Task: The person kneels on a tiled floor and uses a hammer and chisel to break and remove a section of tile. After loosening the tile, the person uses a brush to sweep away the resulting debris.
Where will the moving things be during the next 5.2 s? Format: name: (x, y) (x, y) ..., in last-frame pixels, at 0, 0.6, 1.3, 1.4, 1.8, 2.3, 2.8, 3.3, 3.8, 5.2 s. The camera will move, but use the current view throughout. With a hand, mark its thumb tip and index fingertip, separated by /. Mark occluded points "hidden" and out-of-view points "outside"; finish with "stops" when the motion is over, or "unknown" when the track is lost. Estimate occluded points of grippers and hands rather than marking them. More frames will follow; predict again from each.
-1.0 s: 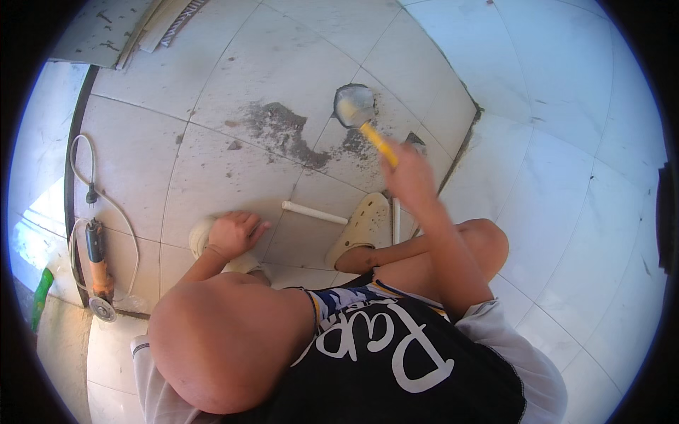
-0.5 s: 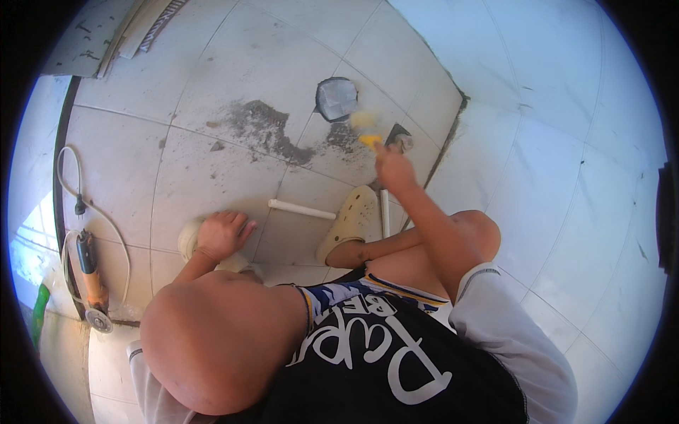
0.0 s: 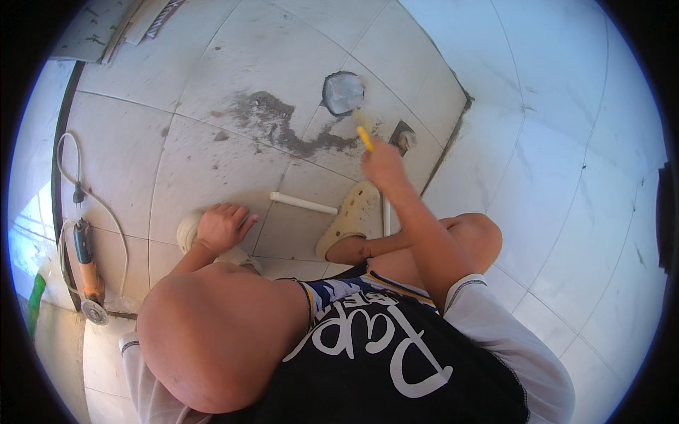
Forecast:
yellow-handled paintbrush: (363, 134) (394, 129) (391, 157) (380, 165) (343, 147) (264, 123) (331, 177) (256, 89) (237, 64) (177, 132)
right hand: (365, 154)/(370, 145) (395, 146)/(398, 141) (385, 173)/(390, 169) (373, 181)/(379, 176) (358, 161)/(362, 161) (278, 145)/(284, 141) (338, 178)/(349, 179) (283, 112)/(284, 102) (277, 71)/(269, 62) (192, 109)/(193, 105)

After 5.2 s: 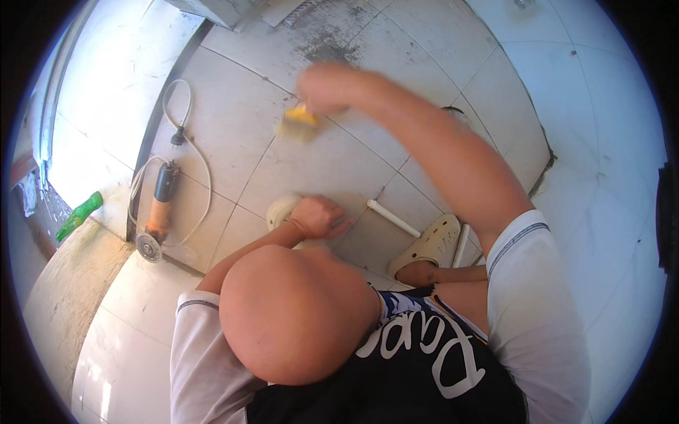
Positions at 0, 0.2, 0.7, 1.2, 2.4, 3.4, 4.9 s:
yellow-handled paintbrush: (301, 117) (367, 31) (439, 84) (487, 121) (452, 152) (460, 152) (429, 194)
left hand: (350, 221)/(331, 221) (348, 219)/(330, 220) (345, 218)/(328, 219) (344, 217)/(327, 219) (343, 219)/(329, 219) (342, 219)/(328, 219) (238, 189)/(247, 180)
right hand: (322, 101)/(321, 99) (396, 45)/(391, 35) (461, 90)/(454, 83) (493, 135)/(498, 133) (472, 164)/(471, 159) (469, 159)/(474, 167) (507, 197)/(510, 187)

